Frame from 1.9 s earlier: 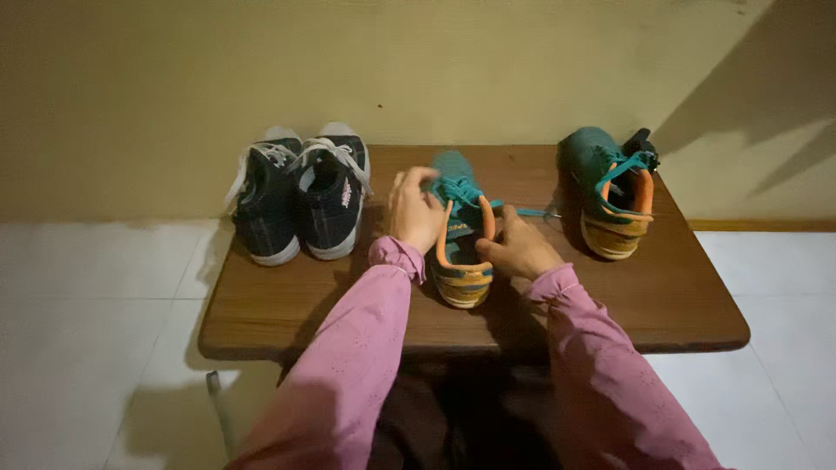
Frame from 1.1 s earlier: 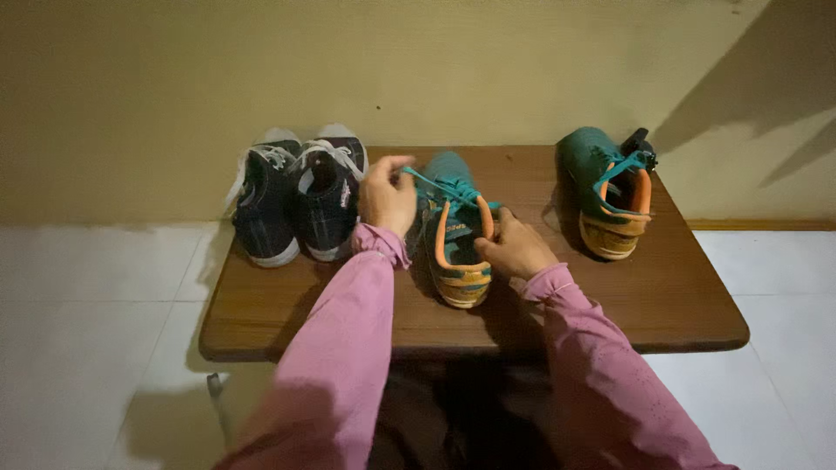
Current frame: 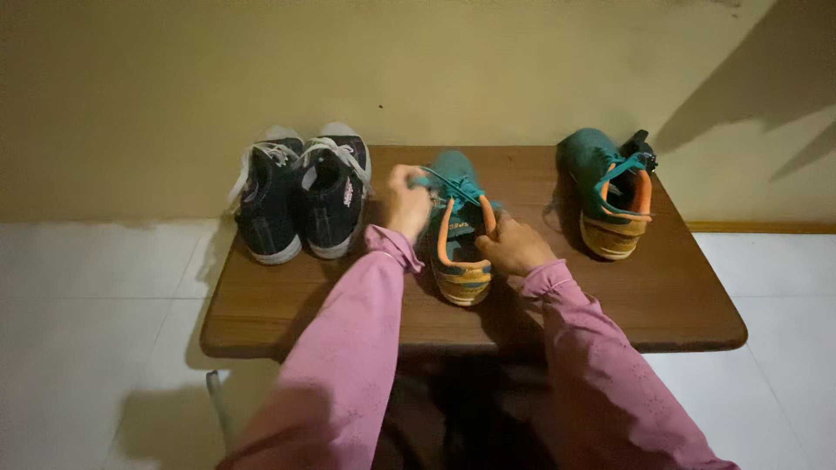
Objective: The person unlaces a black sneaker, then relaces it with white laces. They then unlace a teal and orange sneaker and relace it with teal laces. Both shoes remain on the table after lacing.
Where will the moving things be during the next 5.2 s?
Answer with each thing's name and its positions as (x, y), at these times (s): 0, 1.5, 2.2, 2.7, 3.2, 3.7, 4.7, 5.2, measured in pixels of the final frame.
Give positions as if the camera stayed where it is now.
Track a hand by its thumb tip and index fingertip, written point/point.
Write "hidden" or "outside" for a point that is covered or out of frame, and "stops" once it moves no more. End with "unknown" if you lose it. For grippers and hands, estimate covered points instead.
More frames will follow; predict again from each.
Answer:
teal shoelace: (452, 188) (458, 192) (468, 190) (454, 192) (470, 193) (457, 191) (458, 189) (464, 189)
left hand: (416, 181)/(421, 177) (447, 222)/(424, 184) (448, 226)/(438, 196) (444, 226)/(438, 200) (447, 228)/(440, 203) (446, 229)/(438, 202) (443, 225)/(432, 191) (469, 209)/(469, 197)
right hand: (481, 241)/(495, 220) (478, 223)/(492, 187) (513, 180)/(514, 182) (453, 215)/(459, 206) (523, 179)/(532, 162) (477, 200)/(486, 192) (489, 183)/(492, 183) (476, 219)/(495, 218)

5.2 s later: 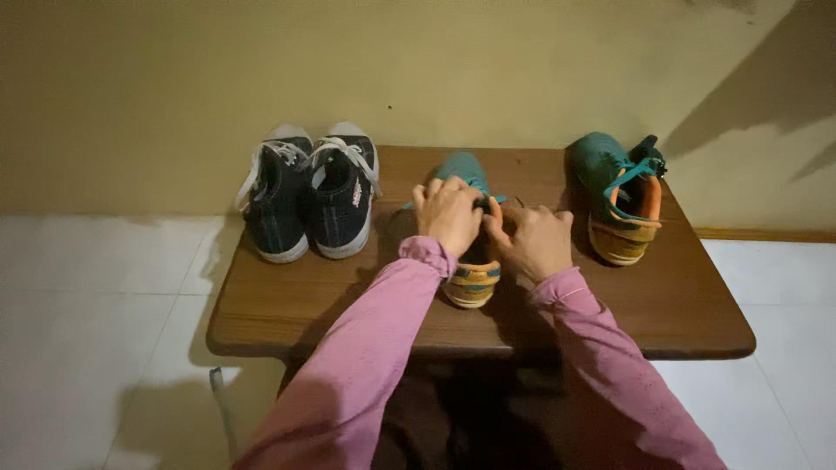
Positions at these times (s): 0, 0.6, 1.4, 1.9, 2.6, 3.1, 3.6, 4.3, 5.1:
teal and orange sneaker: (470, 234) (471, 230) (465, 230) (468, 231) (467, 230) (467, 230) (473, 253) stops
teal shoelace: (475, 189) (476, 188) (456, 187) (466, 192) (470, 190) (461, 187) (483, 209) (476, 209) (475, 211)
left hand: (480, 210)/(480, 197) (460, 185)/(458, 168) (402, 147)/(414, 142) (480, 191)/(472, 196) (469, 216)/(451, 188) (456, 219)/(444, 203) (456, 243)/(442, 210) (452, 249)/(438, 215) (457, 253)/(438, 215)
right hand: (487, 220)/(507, 219) (495, 213)/(506, 223) (492, 214)/(504, 223) (493, 213)/(505, 221) (492, 214)/(507, 226) (471, 210)/(470, 198) (521, 186)/(518, 187) (531, 183)/(531, 181) (536, 182)/(544, 182)

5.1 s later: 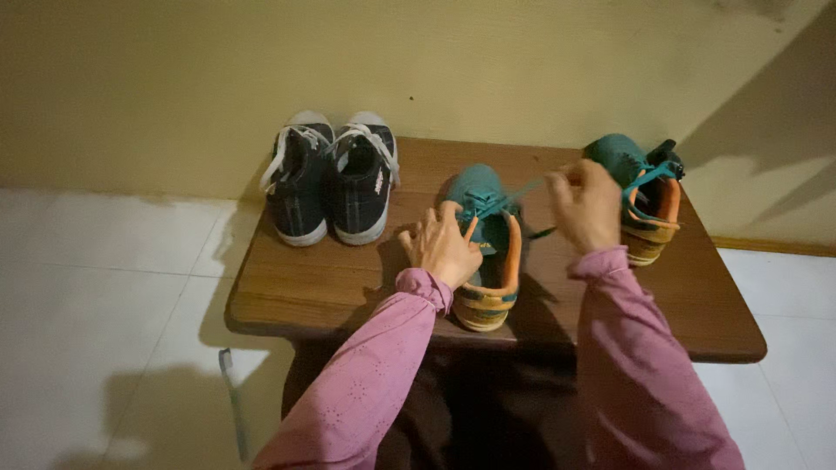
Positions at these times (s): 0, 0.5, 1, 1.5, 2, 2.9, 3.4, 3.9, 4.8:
teal shoelace: (491, 206) (479, 205) (482, 206) (503, 204) (476, 203) (505, 205) (470, 197) (492, 200) (480, 191)
left hand: (472, 247)/(455, 209) (468, 246)/(456, 209) (471, 247)/(458, 209) (484, 207)/(486, 205) (454, 199)/(448, 183) (491, 200)/(493, 197) (433, 171)/(427, 164) (498, 212)/(486, 211) (497, 201)/(486, 205)
right hand: (553, 180)/(561, 181) (487, 231)/(489, 217) (539, 181)/(552, 163) (502, 242)/(516, 231) (508, 243)/(521, 242) stops

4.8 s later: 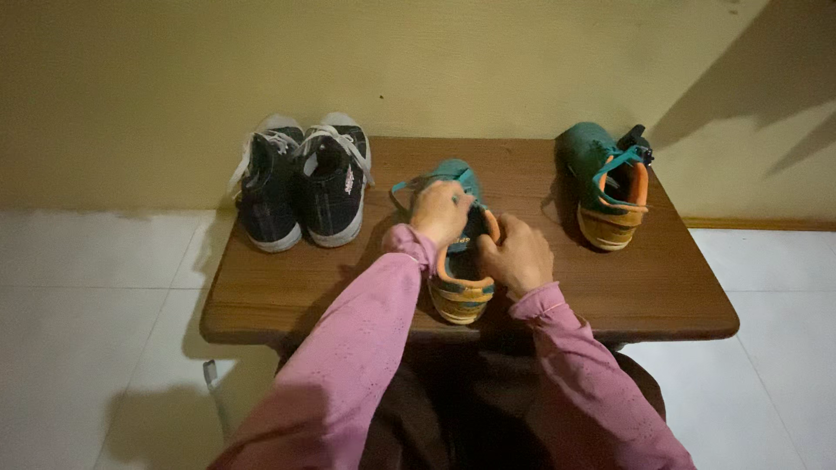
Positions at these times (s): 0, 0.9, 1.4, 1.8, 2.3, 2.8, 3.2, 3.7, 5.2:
teal shoelace: (455, 187) (452, 194) (445, 192) (466, 201) (449, 200) (465, 199) (451, 200) (466, 199) (474, 199)
left hand: (472, 196)/(462, 200) (451, 234)/(427, 181) (446, 229)/(431, 191) (451, 228)/(436, 188) (450, 232)/(434, 192) (449, 231)/(431, 191) (450, 231)/(432, 190) (452, 233)/(431, 189) (458, 201)/(458, 197)
right hand: (485, 238)/(497, 234) (477, 228)/(495, 206) (463, 207)/(469, 200) (513, 186)/(509, 178) (466, 210)/(470, 198) (522, 186)/(525, 175) (470, 207)/(475, 201) (534, 173)/(544, 159) (476, 224)/(488, 217)

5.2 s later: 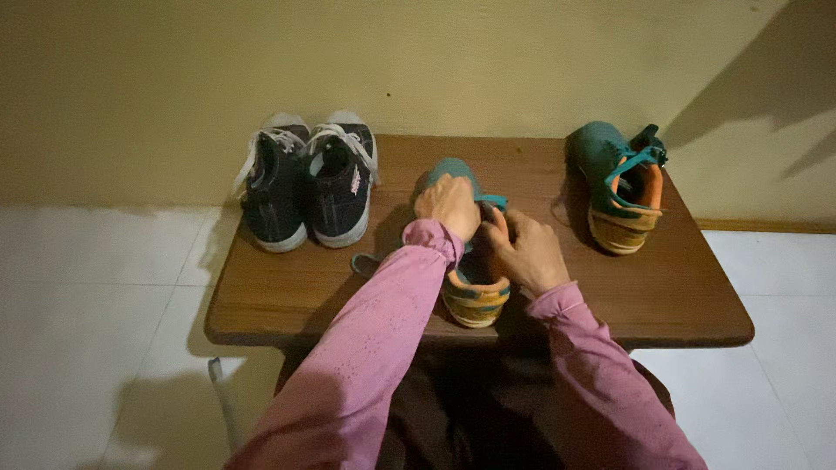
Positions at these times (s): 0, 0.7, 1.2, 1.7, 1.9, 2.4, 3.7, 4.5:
teal shoelace: (482, 200) (480, 198) (478, 193) (473, 195) (456, 184) (488, 196) (465, 194) (469, 199)
left hand: (466, 202)/(466, 197) (460, 193)/(460, 192) (458, 190)/(460, 175) (451, 183)/(445, 181) (411, 141)/(401, 143) (470, 201)/(471, 209) (427, 146)/(432, 155) (459, 182)/(461, 188)
right hand: (485, 225)/(497, 219) (489, 233)/(498, 204) (493, 232)/(509, 196) (493, 233)/(513, 205) (496, 234)/(513, 208) (494, 234)/(515, 210) (493, 233)/(513, 215) (491, 234)/(512, 217)

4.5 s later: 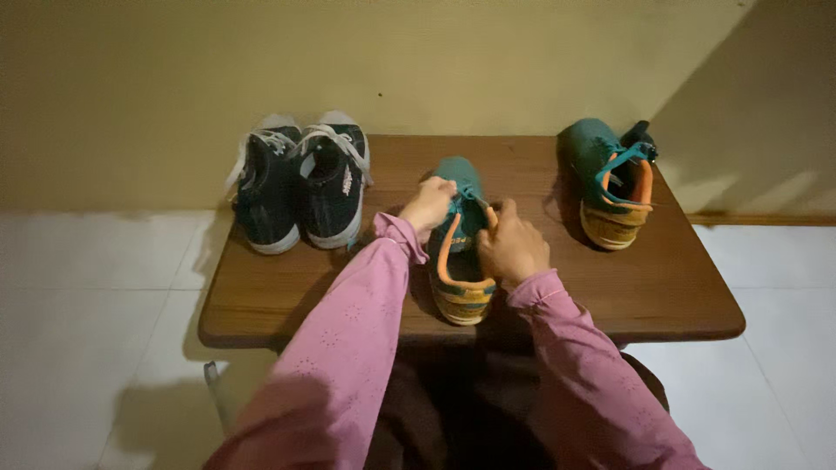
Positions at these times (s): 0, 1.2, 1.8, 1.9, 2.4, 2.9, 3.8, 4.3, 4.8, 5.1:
teal shoelace: (461, 196) (446, 197) (451, 202) (452, 199) (458, 194) (439, 198) (439, 198) (440, 196) (451, 194) (459, 194)
left hand: (450, 179)/(452, 185) (447, 226)/(430, 183) (457, 230)/(437, 186) (456, 231)/(436, 185) (443, 229)/(419, 182) (443, 229)/(419, 183) (447, 230)/(423, 182) (445, 230)/(423, 183) (444, 230)/(421, 183) (443, 229)/(428, 188)
right hand: (483, 230)/(503, 213) (463, 199)/(465, 189) (487, 197)/(485, 186) (477, 210)/(478, 195) (527, 165)/(535, 164) (464, 201)/(465, 191) (477, 200)/(476, 185) (462, 205)/(463, 193) (496, 179)/(503, 175) (517, 182)/(524, 173)

